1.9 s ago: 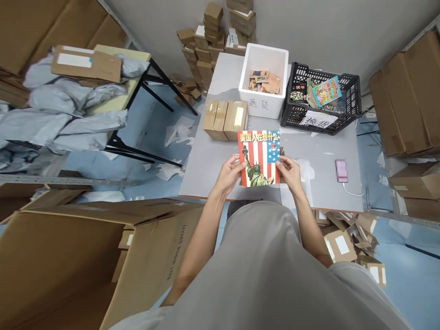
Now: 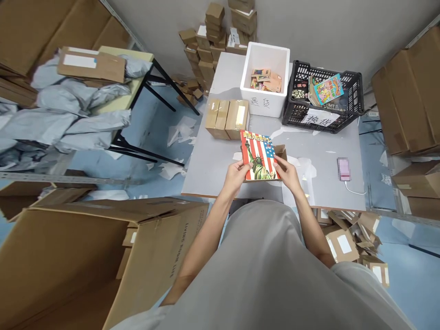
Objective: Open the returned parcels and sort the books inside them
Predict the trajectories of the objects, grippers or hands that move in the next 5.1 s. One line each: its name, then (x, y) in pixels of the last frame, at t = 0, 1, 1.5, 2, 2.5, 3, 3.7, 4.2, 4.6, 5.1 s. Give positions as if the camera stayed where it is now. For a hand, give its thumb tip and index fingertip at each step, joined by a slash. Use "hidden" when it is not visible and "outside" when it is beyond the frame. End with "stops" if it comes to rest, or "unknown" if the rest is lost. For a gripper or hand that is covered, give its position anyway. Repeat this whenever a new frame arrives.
book with American flag cover: (258, 156) (263, 151) (274, 158) (275, 166) (265, 158) (278, 148) (302, 89) stops
open small cardboard box: (278, 156) (278, 156) (278, 156) (278, 156) (278, 156) (278, 156) (272, 155) (259, 157) stops
white wrapping sheet: (305, 182) (305, 182) (305, 182) (305, 182) (305, 182) (305, 182) (296, 180) (316, 163) (288, 166) (270, 161)
left hand: (257, 162)/(256, 162) (260, 160)/(258, 157) (255, 159)/(250, 152) (256, 162)/(262, 164) (256, 156)/(253, 155) (281, 139)/(274, 133) (262, 153)/(260, 152) (275, 172)/(275, 164) (280, 173)/(283, 164) (266, 170)/(268, 168)
right hand: (272, 162)/(270, 157) (274, 160)/(276, 152) (282, 157)/(279, 157) (279, 159)/(277, 152) (274, 161)/(272, 157) (297, 146)/(293, 139) (291, 185)/(296, 173) (308, 168)/(308, 169) (286, 170)/(283, 170) (266, 175)/(266, 170)

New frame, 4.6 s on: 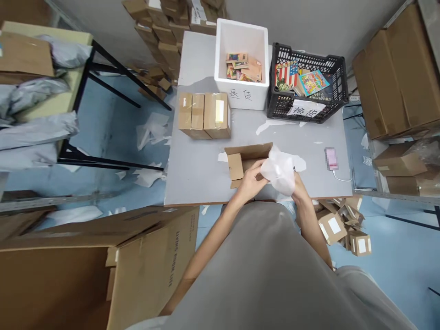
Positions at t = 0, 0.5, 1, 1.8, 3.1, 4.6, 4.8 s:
open small cardboard box: (246, 163) (246, 163) (246, 163) (255, 170) (402, 299) hidden hidden
white wrapping sheet: (279, 170) (259, 164) (248, 165) (255, 169) (370, 270) hidden hidden
left hand: (271, 176)/(273, 166) (256, 172)/(258, 169) (247, 174)/(244, 166) (239, 177)/(230, 172) (337, 253)/(333, 250) (308, 257)/(298, 251) (271, 263)/(265, 257)
right hand: (277, 173)/(274, 171) (257, 178)/(256, 172) (249, 173)/(249, 168) (274, 172)/(274, 171) (376, 284)/(371, 281) (322, 241)/(314, 234) (293, 249)/(286, 242)

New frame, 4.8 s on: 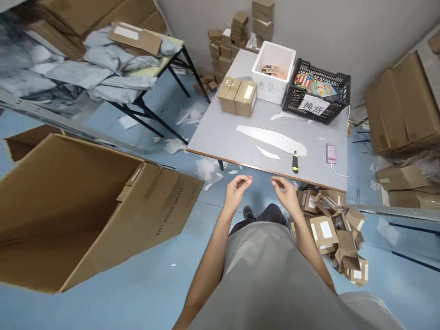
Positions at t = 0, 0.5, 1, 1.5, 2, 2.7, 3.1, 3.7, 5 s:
taped cardboard parcel with white label: (228, 93) (228, 93) (228, 93) (228, 93) (225, 93) (213, 110) (249, 146) (251, 154) (250, 150)
left hand: (253, 181)/(249, 183) (238, 146)/(236, 150) (235, 123)/(233, 129) (219, 107)/(220, 108) (235, 107)/(227, 97) (209, 114)/(200, 106) (235, 152)/(242, 138) (238, 159)/(234, 143) (231, 154)/(233, 154)
right hand: (273, 182)/(269, 181) (249, 151)/(247, 152) (242, 129)/(240, 128) (240, 136)/(242, 132) (238, 137)/(240, 136) (242, 138)/(244, 136) (259, 149)/(260, 142) (265, 166)/(268, 158) (263, 162)/(261, 162)

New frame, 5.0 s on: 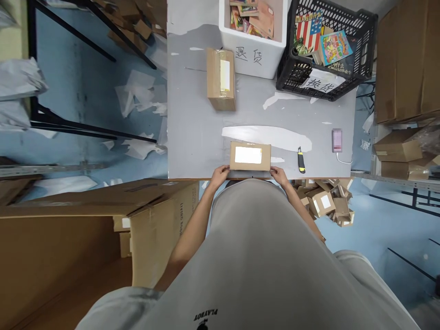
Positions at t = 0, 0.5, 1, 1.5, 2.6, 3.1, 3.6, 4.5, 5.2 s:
left hand: (230, 169)/(232, 167) (226, 159)/(227, 157) (225, 159)/(226, 156) (223, 163)/(227, 156) (231, 166)/(230, 160) (229, 164)/(227, 161) (229, 162)/(226, 158) (225, 169)/(225, 160) (231, 162)/(231, 158)
right hand: (269, 171)/(266, 169) (266, 160)/(266, 159) (267, 161)/(265, 161) (270, 173)/(270, 170) (263, 168)/(262, 165) (266, 166)/(263, 164) (266, 167)/(265, 162) (268, 168)/(268, 164) (265, 161)/(264, 161)

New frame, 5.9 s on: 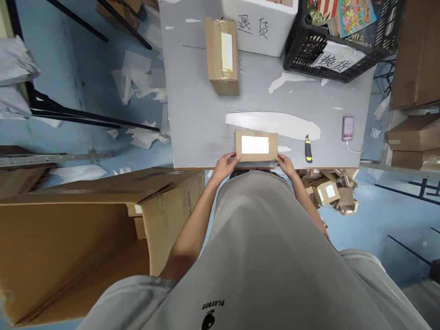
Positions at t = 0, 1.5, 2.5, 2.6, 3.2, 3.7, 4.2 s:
taped cardboard parcel with white label: (256, 147) (247, 145) (229, 146) (230, 146) (250, 147) (257, 140) (262, 143)
left hand: (240, 157)/(239, 154) (229, 151)/(228, 149) (215, 150)/(218, 147) (216, 149)/(219, 146) (233, 144)/(233, 141) (234, 143)/(231, 139) (240, 149)/(236, 135)
right hand: (274, 156)/(273, 156) (265, 156)/(262, 152) (222, 164)/(228, 147) (224, 163)/(231, 146) (265, 147)/(266, 150) (280, 143)/(275, 144) (277, 141)/(275, 139)

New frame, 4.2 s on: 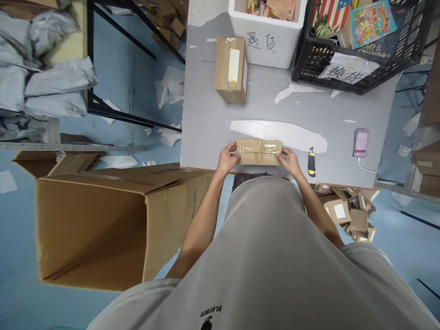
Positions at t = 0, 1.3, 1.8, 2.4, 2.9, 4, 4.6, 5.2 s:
taped cardboard parcel with white label: (259, 152) (251, 159) (250, 159) (250, 159) (252, 158) (265, 155) stops
taped cardboard parcel with white label: (232, 70) (232, 70) (228, 71) (254, 61) stops
yellow and black utility knife: (311, 162) (311, 162) (311, 162) (311, 159) (311, 156) (259, 157) (255, 158) (255, 160)
left hand: (238, 156)/(237, 142) (237, 148)/(230, 145) (228, 88)/(220, 87) (271, 84)/(269, 76) (232, 143)/(230, 143) (253, 163)/(252, 149) stops
right hand: (274, 152)/(275, 149) (276, 153)/(274, 155) (238, 94)/(243, 91) (282, 92)/(285, 88) (307, 163)/(312, 160) (265, 158)/(268, 156) (260, 159)/(263, 157) (264, 162)/(263, 160)

